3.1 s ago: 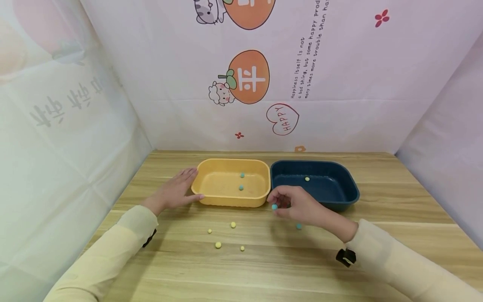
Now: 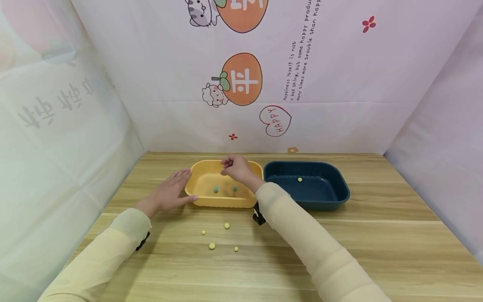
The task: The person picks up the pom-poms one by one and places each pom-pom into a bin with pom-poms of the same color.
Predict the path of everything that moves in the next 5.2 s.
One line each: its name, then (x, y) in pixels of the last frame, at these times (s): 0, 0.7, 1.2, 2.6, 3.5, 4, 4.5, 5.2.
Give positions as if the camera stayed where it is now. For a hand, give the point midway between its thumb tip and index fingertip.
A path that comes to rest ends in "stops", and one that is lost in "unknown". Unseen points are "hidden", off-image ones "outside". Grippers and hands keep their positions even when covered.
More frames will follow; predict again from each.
right hand: (226, 169) (236, 171) (250, 182) (293, 216) (295, 226) (293, 228) (294, 228) (290, 222)

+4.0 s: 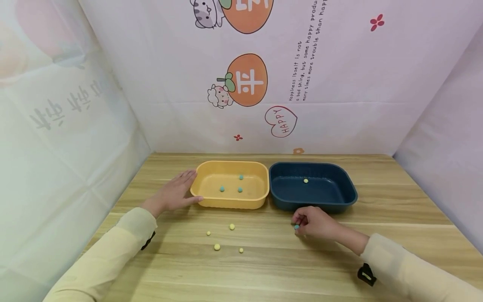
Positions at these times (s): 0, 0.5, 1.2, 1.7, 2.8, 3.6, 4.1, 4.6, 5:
teal pom-pom: (297, 227) (297, 227) (292, 222) (282, 211) (252, 179) (235, 170) (231, 168) (230, 170) (216, 177)
right hand: (299, 230) (299, 230) (295, 224) (286, 213) (256, 180) (239, 170) (235, 168) stops

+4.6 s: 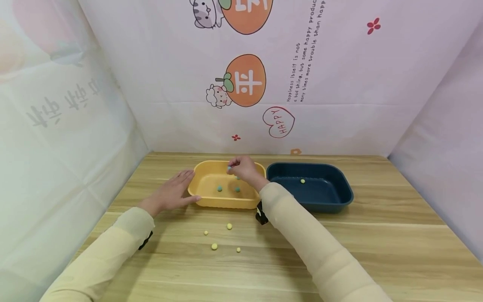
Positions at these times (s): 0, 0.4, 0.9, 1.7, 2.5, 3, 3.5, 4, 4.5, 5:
teal pom-pom: (229, 169) (214, 176) stops
right hand: (232, 169) (232, 170) (231, 168) (249, 175) (293, 183) (323, 191) (345, 195) (350, 199) stops

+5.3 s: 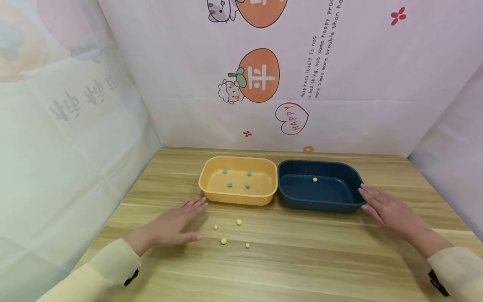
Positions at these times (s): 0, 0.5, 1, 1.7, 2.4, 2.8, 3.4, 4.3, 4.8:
small yellow pom-pom: (216, 227) (216, 227) (216, 227) (216, 227) (215, 227) (215, 227) (227, 217) (271, 186) (296, 180)
left hand: (209, 219) (219, 226) (224, 230) (224, 230) (221, 229) (220, 230) (231, 218) (277, 189) (302, 183)

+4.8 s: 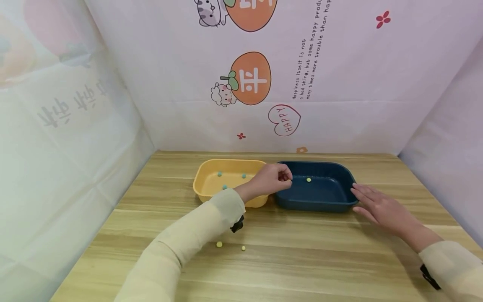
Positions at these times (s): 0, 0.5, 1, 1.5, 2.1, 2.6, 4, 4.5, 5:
left hand: (296, 183) (304, 184) (303, 181) (302, 177) (295, 169) (273, 181) (227, 235) (227, 242) (226, 245)

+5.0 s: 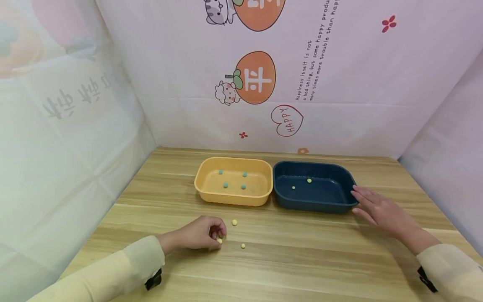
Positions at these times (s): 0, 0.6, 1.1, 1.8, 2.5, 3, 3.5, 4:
large yellow pom-pom: (220, 241) (219, 241) (225, 234) (250, 214) (274, 197) (292, 182) (298, 173) (298, 172)
left hand: (227, 243) (226, 243) (232, 235) (256, 215) (282, 198) (300, 183) (306, 175) (305, 172)

